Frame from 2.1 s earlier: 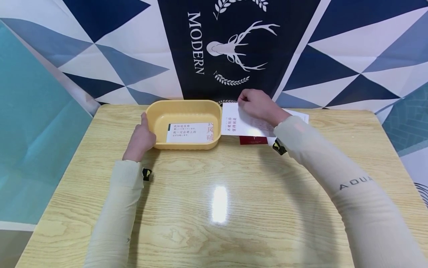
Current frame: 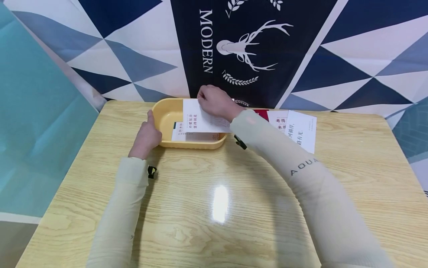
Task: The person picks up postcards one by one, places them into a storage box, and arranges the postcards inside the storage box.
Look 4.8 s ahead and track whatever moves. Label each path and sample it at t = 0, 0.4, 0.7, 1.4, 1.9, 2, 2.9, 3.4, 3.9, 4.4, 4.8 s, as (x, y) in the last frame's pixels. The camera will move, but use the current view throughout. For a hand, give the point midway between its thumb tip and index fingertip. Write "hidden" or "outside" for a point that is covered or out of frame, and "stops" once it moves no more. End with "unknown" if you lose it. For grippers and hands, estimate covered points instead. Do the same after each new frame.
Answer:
white postcard with small red text: (207, 117) (202, 117) (200, 118) (197, 123) (196, 127) (196, 127) (194, 130) stops
right hand: (206, 99) (200, 99) (199, 100) (197, 106) (197, 111) (197, 112) (197, 117) (198, 121) (199, 123) stops

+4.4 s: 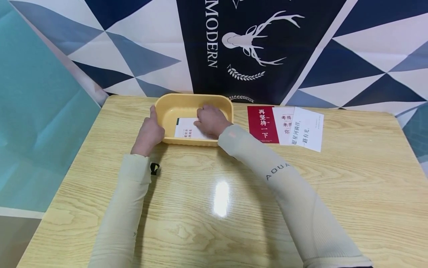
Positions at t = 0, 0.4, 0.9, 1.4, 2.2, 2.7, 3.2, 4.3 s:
right hand: (205, 121) (205, 122) (206, 121) (207, 120) (212, 108) (229, 102) (242, 101) (279, 106)

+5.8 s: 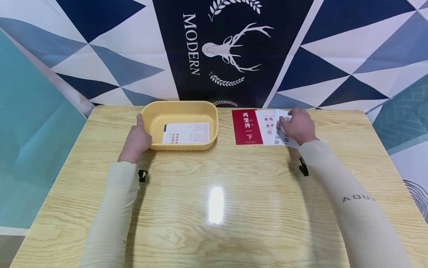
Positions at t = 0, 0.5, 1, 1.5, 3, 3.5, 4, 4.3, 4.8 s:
right hand: (293, 117) (299, 122) (301, 127) (299, 128) (300, 126) (300, 129) (302, 126) (305, 122) unknown

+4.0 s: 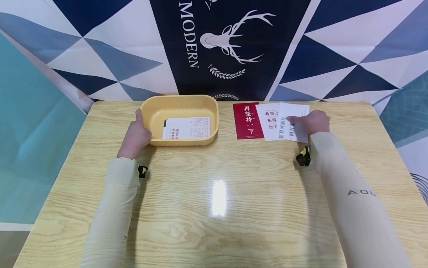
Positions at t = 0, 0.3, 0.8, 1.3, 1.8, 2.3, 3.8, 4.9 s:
white postcard with large dark green text: (294, 123) (294, 122) (295, 123) (297, 124) (291, 127) (284, 128) (258, 121) (239, 116)

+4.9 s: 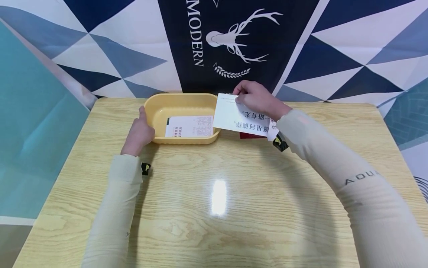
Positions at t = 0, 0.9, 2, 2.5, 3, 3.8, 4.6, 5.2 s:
white postcard with large dark green text: (243, 115) (228, 112) (216, 112) (210, 111) (204, 110) (196, 111) (192, 112) (191, 115)
right hand: (244, 96) (227, 94) (214, 94) (209, 93) (203, 92) (193, 93) (190, 95) (189, 98)

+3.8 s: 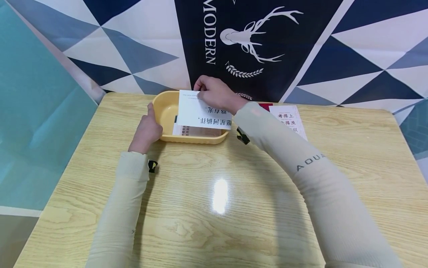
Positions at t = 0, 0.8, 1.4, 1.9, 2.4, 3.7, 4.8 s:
white postcard with large dark green text: (205, 110) (202, 112) (201, 115) (200, 118) (199, 122) (198, 124) (197, 125)
right hand: (204, 92) (201, 93) (199, 96) (198, 101) (199, 105) (198, 111) (203, 118)

